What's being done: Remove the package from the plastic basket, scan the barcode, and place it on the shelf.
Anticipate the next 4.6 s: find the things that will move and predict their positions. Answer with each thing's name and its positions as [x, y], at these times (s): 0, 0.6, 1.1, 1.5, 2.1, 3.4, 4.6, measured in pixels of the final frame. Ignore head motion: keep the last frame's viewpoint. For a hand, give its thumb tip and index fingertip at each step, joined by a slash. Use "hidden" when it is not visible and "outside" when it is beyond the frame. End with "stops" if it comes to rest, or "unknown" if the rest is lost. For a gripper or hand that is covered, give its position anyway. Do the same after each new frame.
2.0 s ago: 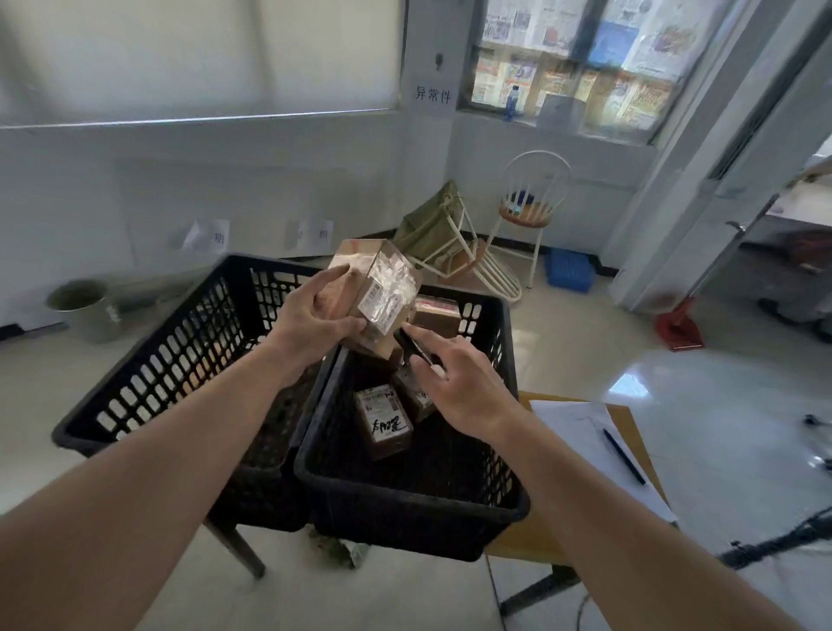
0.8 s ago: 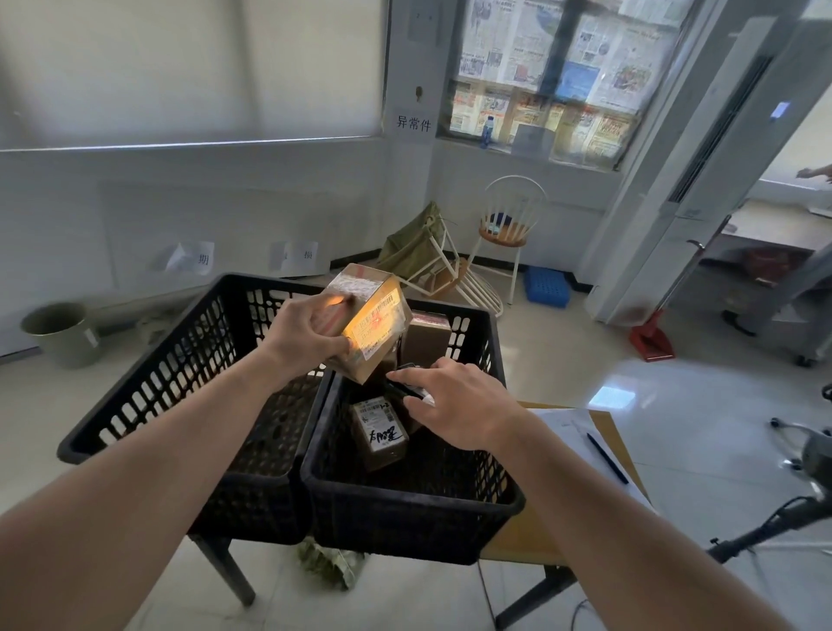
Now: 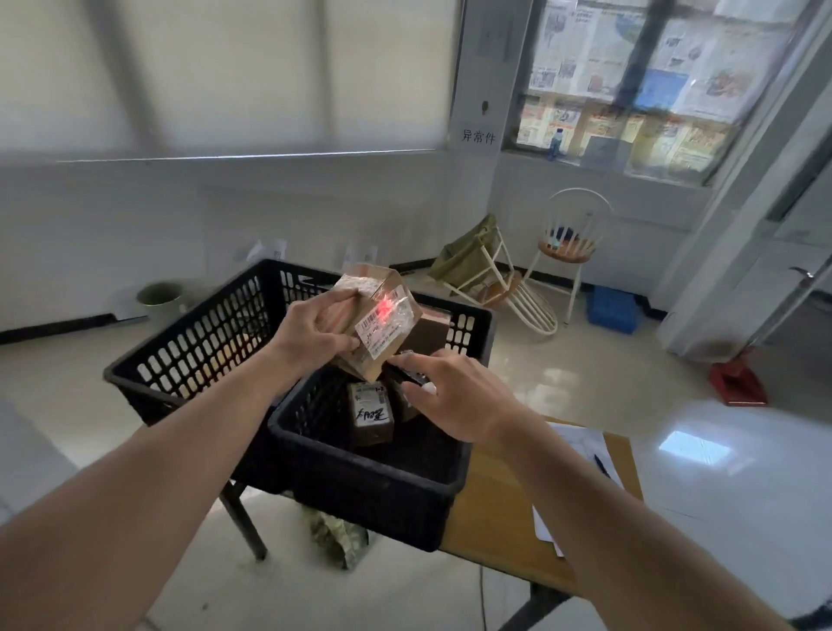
brown cardboard box with white shipping label: [376, 319] [313, 357] [285, 368] [235, 356] outside hidden hidden
black handheld barcode scanner: [407, 376] [369, 418] [344, 432] [321, 388] hidden hidden hidden
left hand: [356, 343]/[360, 292] [300, 376]/[291, 312] [277, 387]/[280, 320] [247, 375]/[241, 302] [22, 475]/outside unknown
right hand: [402, 379]/[391, 348] [354, 428]/[333, 392] [329, 444]/[314, 402] [312, 394]/[312, 349] [146, 366]/[136, 315] unknown

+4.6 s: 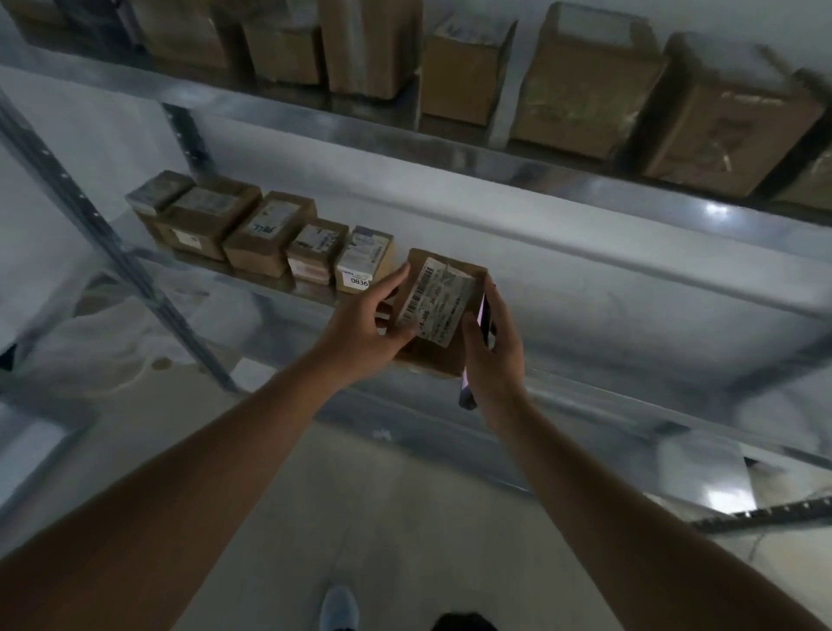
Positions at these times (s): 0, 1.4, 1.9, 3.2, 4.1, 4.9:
brown cardboard box with white shipping label: [437, 310] [409, 252] [411, 254] [294, 353] hidden hidden
black handheld barcode scanner: [477, 345] [440, 288] [446, 287] outside hidden hidden
left hand: [418, 326]/[405, 262] [400, 278]/[409, 255] [400, 278]/[412, 253] outside unknown
right hand: [469, 310]/[488, 276] [435, 263]/[446, 247] [447, 256]/[459, 245] outside unknown

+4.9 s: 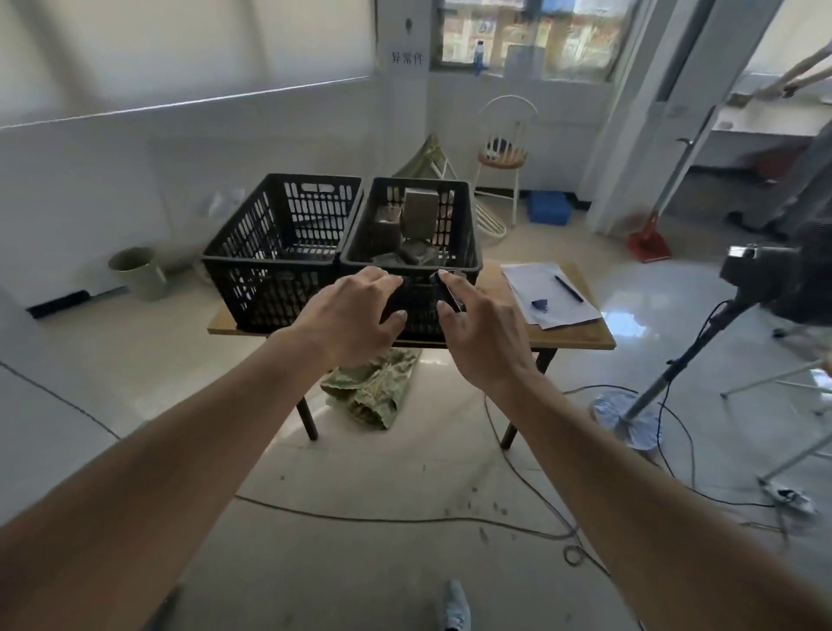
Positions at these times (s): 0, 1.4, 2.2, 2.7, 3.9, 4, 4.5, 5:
small box with label marked 1-2: [387, 260] [397, 250] [398, 261] [401, 267] [406, 222] [408, 208] [395, 169] [389, 158]
black handheld barcode scanner: [447, 293] [419, 228] [423, 229] [425, 232] [420, 211] [419, 202] [417, 168] [408, 162]
left hand: [407, 311]/[397, 272] [398, 250]/[392, 245] [408, 273]/[370, 249] [416, 277]/[384, 270] [404, 238]/[390, 203] [404, 226]/[391, 184] [387, 189]/[382, 133] [378, 176]/[376, 120]
right hand: [441, 299]/[446, 268] [413, 226]/[415, 221] [419, 226]/[420, 222] [420, 229]/[422, 224] [416, 207]/[411, 204] [416, 199]/[411, 196] [414, 167]/[404, 163] [407, 161]/[398, 160]

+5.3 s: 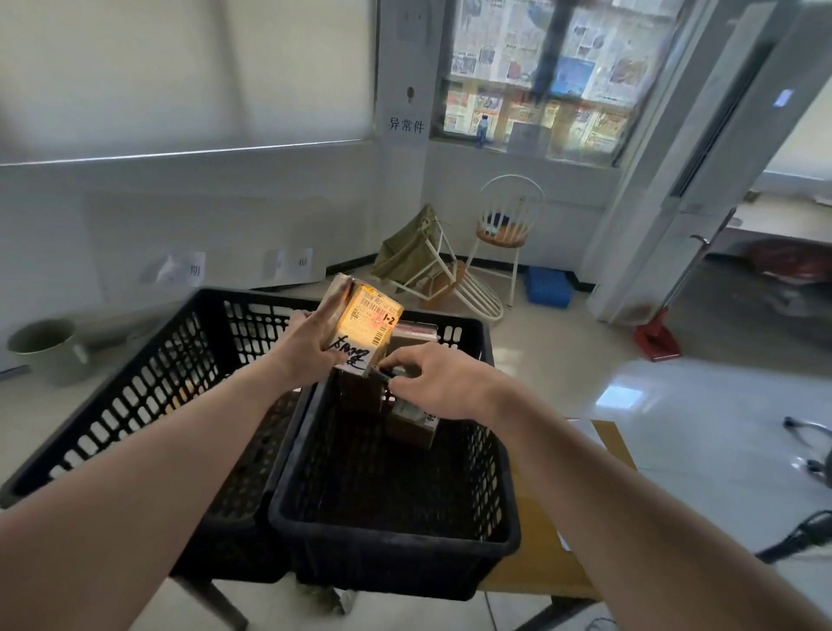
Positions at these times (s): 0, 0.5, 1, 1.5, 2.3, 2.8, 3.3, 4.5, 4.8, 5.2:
small box with label marked 1-2: [363, 327] [353, 321] [352, 322] [351, 321] [348, 296] [388, 297] [157, 594] hidden hidden hidden
black handheld barcode scanner: [395, 372] [383, 377] [375, 358] [377, 357] [408, 306] [417, 276] [231, 406] hidden hidden hidden
left hand: [344, 354]/[350, 270] [334, 348]/[346, 269] [334, 350]/[344, 277] [334, 350]/[344, 273] [342, 333]/[326, 247] [376, 335]/[311, 232] [148, 548]/outside unknown
right hand: [389, 376]/[377, 361] [374, 381]/[366, 368] [370, 361]/[361, 345] [371, 358]/[362, 342] [398, 305]/[405, 276] [408, 267]/[406, 224] [198, 410]/[169, 321] unknown

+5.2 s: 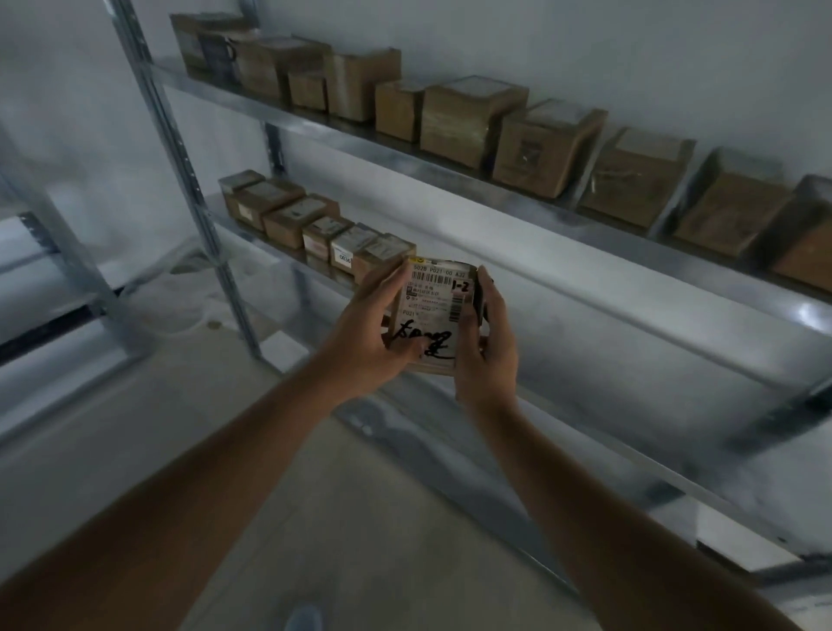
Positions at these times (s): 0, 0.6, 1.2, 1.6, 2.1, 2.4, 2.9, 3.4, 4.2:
small box with label marked 1-2: [433, 314] [383, 259] [425, 264] [426, 273] [426, 277] [427, 274] [407, 255] [407, 255] hidden
black handheld barcode scanner: [481, 316] [419, 276] [451, 282] [451, 290] [447, 290] [448, 292] [452, 268] [439, 294] hidden
left hand: [422, 340]/[404, 259] [384, 290]/[386, 242] [421, 283]/[422, 250] [422, 288]/[427, 256] [418, 291]/[426, 261] [418, 287]/[429, 261] [420, 263]/[430, 246] [404, 269]/[425, 256] unknown
right hand: [468, 309]/[482, 268] [408, 263]/[431, 247] [447, 271]/[462, 260] [447, 281]/[463, 272] [444, 278]/[459, 269] [451, 275]/[467, 268] [447, 268]/[459, 256] [430, 297]/[452, 278] unknown

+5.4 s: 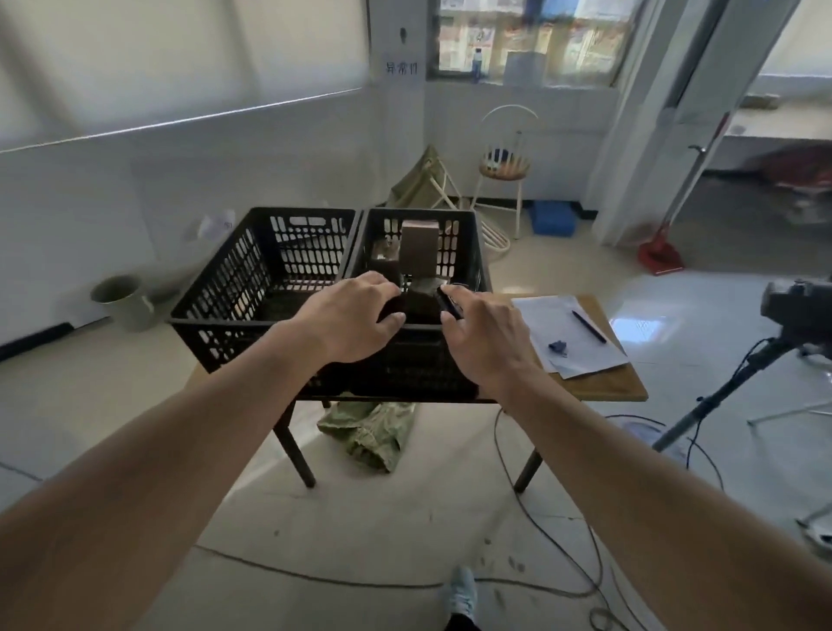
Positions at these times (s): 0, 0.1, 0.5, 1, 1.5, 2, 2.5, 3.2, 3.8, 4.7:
tall cardboard box with red-printed tape: [419, 247] [419, 247] [419, 247] [419, 247] [421, 247] [421, 259] [418, 260] [412, 216] [422, 202] [406, 217]
black handheld barcode scanner: [449, 302] [453, 283] [453, 242] [444, 225] [447, 221] [445, 222] [444, 218] [435, 208] [460, 223] [455, 241]
left hand: [406, 311]/[398, 281] [417, 293]/[409, 269] [427, 248]/[419, 236] [420, 230]/[415, 228] [423, 225]/[416, 220] [424, 228]/[424, 230] [418, 225]/[418, 236] [403, 215]/[406, 182] [417, 219]/[428, 173] [398, 225]/[409, 185]
right hand: [446, 310]/[447, 281] [451, 288]/[451, 264] [451, 245]/[450, 230] [441, 224]/[443, 216] [444, 221]/[446, 214] [442, 223]/[443, 213] [439, 217]/[442, 208] [430, 207]/[429, 201] [460, 224]/[450, 217] [459, 241]/[450, 237]

